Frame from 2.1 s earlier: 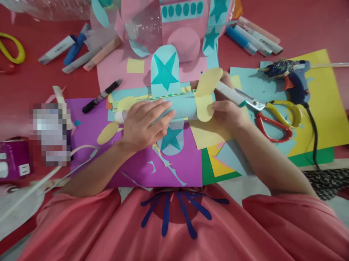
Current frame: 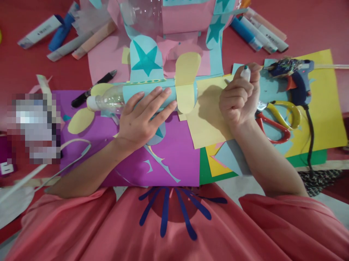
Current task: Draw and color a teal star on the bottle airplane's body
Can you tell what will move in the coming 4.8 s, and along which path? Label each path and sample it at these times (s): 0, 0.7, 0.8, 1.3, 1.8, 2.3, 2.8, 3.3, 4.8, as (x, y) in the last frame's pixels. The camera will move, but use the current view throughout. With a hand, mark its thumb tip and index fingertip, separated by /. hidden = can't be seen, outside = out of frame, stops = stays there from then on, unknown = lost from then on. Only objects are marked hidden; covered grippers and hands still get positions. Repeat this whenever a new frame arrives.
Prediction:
teal marker with white barrel: (245, 74) (244, 72) (244, 72) (243, 102) (214, 117) (214, 118) (224, 117) (235, 119) (213, 126)
left hand: (160, 114)/(178, 103) (160, 113)/(180, 103) (161, 113)/(179, 103) (165, 118)/(182, 107) (169, 124)/(183, 103) stops
right hand: (245, 79)/(236, 75) (250, 71)/(245, 71) (251, 69)/(248, 71) (219, 93)/(204, 99) (191, 108)/(188, 107) (192, 109)/(190, 108) (200, 105)/(200, 106) (211, 104)/(208, 106) (193, 114)/(193, 118)

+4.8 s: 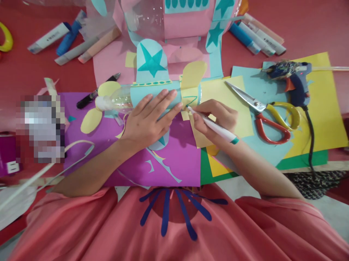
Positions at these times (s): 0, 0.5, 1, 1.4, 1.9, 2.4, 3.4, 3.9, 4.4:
teal marker with white barrel: (213, 125) (210, 127) (221, 112) (220, 109) (218, 117) (213, 124) (222, 115) (224, 120) (224, 123)
right hand: (194, 115)/(194, 118) (189, 117)/(189, 120) (199, 104)/(198, 103) (197, 101)/(196, 101) (195, 107)/(195, 110) (190, 115)/(191, 119) (200, 104)/(199, 106) (201, 108)/(203, 115) (201, 111)/(204, 119)

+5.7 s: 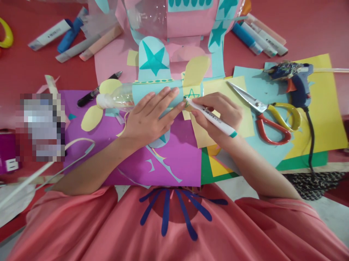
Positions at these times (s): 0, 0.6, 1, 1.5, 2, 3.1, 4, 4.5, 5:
teal marker with white barrel: (212, 118) (219, 123) (224, 125) (223, 119) (213, 118) (223, 111) (227, 114) (221, 110) (230, 115)
right hand: (193, 112)/(189, 106) (199, 113)/(199, 116) (201, 113)/(203, 120) (200, 112)/(200, 110) (192, 113)/(189, 107) (201, 103)/(197, 102) (203, 104)/(200, 105) (198, 104)/(198, 100) (207, 105)/(205, 104)

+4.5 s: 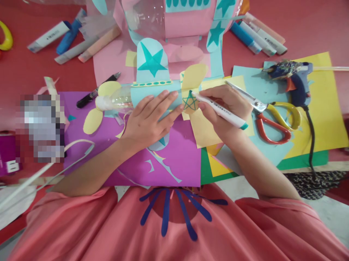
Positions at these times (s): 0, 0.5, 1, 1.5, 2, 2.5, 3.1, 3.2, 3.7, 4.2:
teal marker with white barrel: (220, 110) (228, 116) (217, 118) (219, 118) (221, 117) (222, 118) (223, 118) (223, 119) stops
right hand: (197, 104)/(197, 100) (205, 105)/(204, 104) (197, 110)/(195, 109) (197, 110)/(196, 109) (199, 108)/(198, 107) (200, 107)/(198, 108) (202, 107)/(200, 108) (200, 109)/(199, 110) (201, 108)/(201, 110) (204, 108)/(202, 111)

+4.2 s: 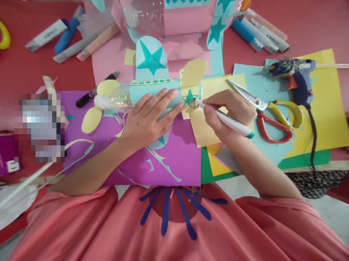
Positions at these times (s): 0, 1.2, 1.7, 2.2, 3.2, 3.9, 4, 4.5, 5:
teal marker with white barrel: (226, 119) (219, 116) (214, 118) (213, 120) (220, 118) (226, 114) (228, 115) stops
right hand: (204, 106)/(202, 110) (197, 108)/(197, 108) (193, 111)/(194, 112) (193, 113)/(193, 114) (200, 108)/(200, 110) (203, 103)/(202, 106) (203, 103)/(203, 108) (204, 104)/(204, 107) (205, 103)/(205, 109)

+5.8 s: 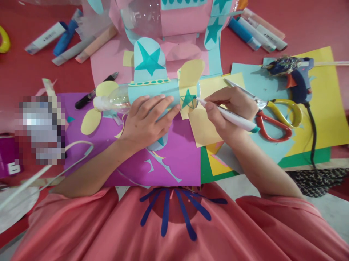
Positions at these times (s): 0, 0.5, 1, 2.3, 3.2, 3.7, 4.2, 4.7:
teal marker with white barrel: (228, 115) (210, 116) (210, 116) (214, 116) (213, 115) (216, 115) (212, 116) (210, 116)
left hand: (168, 122)/(184, 109) (169, 123)/(182, 107) (169, 123)/(184, 107) (168, 123)/(182, 107) (164, 115)/(181, 105) stops
right hand: (205, 103)/(206, 109) (189, 113)/(187, 108) (190, 112)/(189, 107) (193, 110)/(191, 107) (196, 114)/(195, 103) (197, 115)/(199, 103) (191, 113)/(192, 106) (191, 112)/(189, 107)

